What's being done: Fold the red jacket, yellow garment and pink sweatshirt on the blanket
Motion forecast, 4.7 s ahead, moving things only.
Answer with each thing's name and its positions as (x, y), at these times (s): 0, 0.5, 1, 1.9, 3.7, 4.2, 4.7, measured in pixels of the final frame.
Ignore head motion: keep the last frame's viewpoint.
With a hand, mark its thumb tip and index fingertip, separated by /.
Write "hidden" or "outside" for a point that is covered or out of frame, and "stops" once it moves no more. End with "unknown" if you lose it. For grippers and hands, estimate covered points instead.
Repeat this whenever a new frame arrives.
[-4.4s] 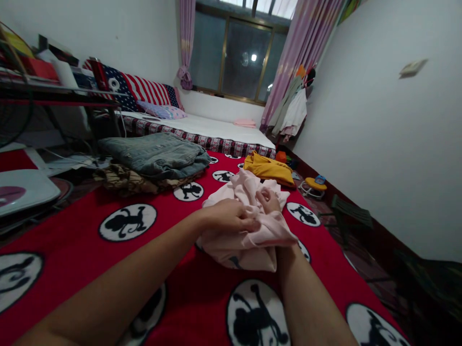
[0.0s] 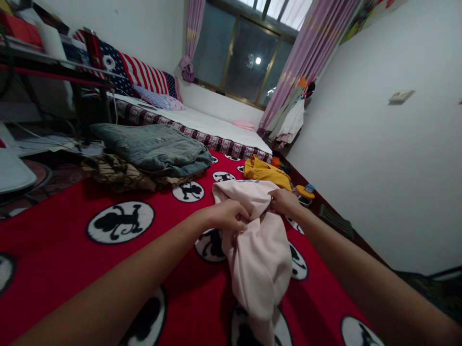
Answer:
pink sweatshirt: (258, 240) (257, 240) (251, 218) (243, 218) (237, 226) (245, 223) (232, 213)
left hand: (243, 228)/(247, 231) (241, 222)/(244, 213) (228, 195)/(225, 174) (224, 201)/(220, 191) (262, 201)/(259, 199) (235, 216)/(233, 216) unknown
right hand: (266, 205)/(268, 205) (260, 203)/(268, 200) (277, 150)/(278, 151) (238, 209)/(240, 198) (285, 203)/(281, 196) unknown

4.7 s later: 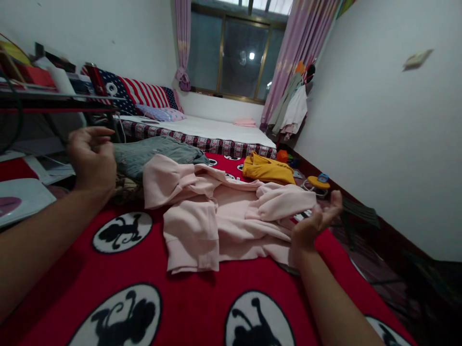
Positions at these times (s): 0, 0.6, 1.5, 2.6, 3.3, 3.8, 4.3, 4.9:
pink sweatshirt: (227, 213) (230, 216) (242, 190) (246, 233) (244, 226) (242, 227) (242, 224) (245, 230)
right hand: (316, 208)/(330, 192) (259, 206)/(276, 191) (292, 157)/(314, 141) (310, 298)/(290, 280) (235, 220)/(235, 210) stops

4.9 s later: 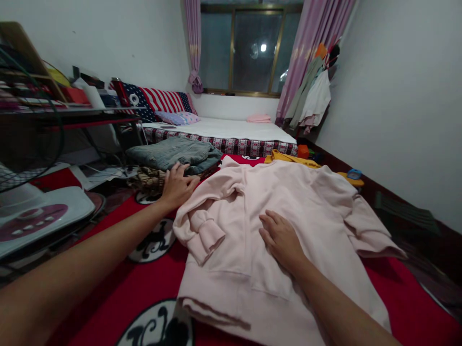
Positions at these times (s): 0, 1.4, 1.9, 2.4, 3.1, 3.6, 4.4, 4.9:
pink sweatshirt: (274, 240) (256, 239) (254, 236) (250, 238) (252, 237) (257, 241) (258, 243) (255, 240)
left hand: (200, 181)/(199, 179) (149, 222)/(150, 228) (217, 177)/(223, 162) (217, 178)/(214, 162) (217, 188)/(220, 183) (219, 195)/(219, 180) (227, 196)/(219, 185) (184, 188)/(181, 184)
right hand: (263, 228)/(260, 218) (263, 230)/(260, 220) (264, 229)/(260, 220) (264, 229)/(260, 220) (296, 230)/(290, 224) (345, 258)/(350, 247) (285, 227)/(284, 208) (258, 223)/(259, 213)

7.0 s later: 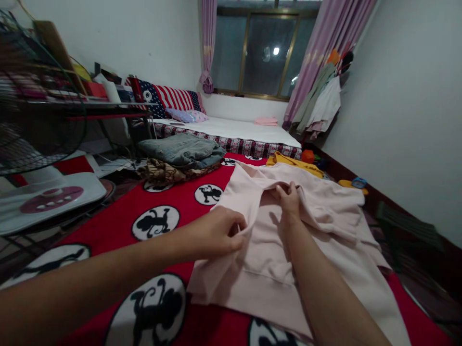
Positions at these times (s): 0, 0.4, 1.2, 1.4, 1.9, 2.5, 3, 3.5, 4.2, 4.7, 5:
pink sweatshirt: (285, 240) (281, 240) (284, 220) (279, 218) (277, 217) (277, 216) (276, 227) (276, 230) (283, 240) (280, 240) (269, 228)
left hand: (242, 243)/(244, 244) (258, 210)/(263, 205) (253, 209)/(253, 199) (254, 208)/(254, 199) (253, 207)/(252, 193) (252, 208)/(251, 190) (251, 206)/(245, 193) (245, 207)/(245, 193) (240, 203)/(245, 200) (240, 204)/(246, 198) (218, 182)/(219, 178)

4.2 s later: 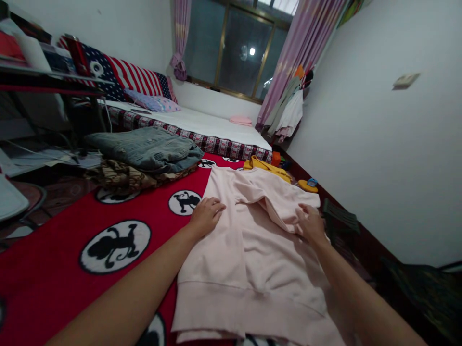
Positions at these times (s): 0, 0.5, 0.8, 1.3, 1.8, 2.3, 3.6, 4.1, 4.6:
pink sweatshirt: (260, 245) (258, 246) (255, 246) (257, 233) (259, 238) (258, 236) (253, 249) (255, 253) (261, 246)
left hand: (220, 212)/(225, 208) (220, 212)/(226, 205) (197, 189)/(197, 185) (199, 191)/(200, 187) (211, 190)/(211, 183) (226, 178)/(224, 171) (235, 224)/(235, 208) stops
right hand: (295, 212)/(296, 205) (307, 182)/(309, 181) (275, 196)/(268, 179) (208, 291)/(202, 272) (235, 216)/(235, 208) (236, 216)/(235, 208) (274, 208)/(272, 200) (315, 233)/(318, 238) (359, 165)/(347, 166)

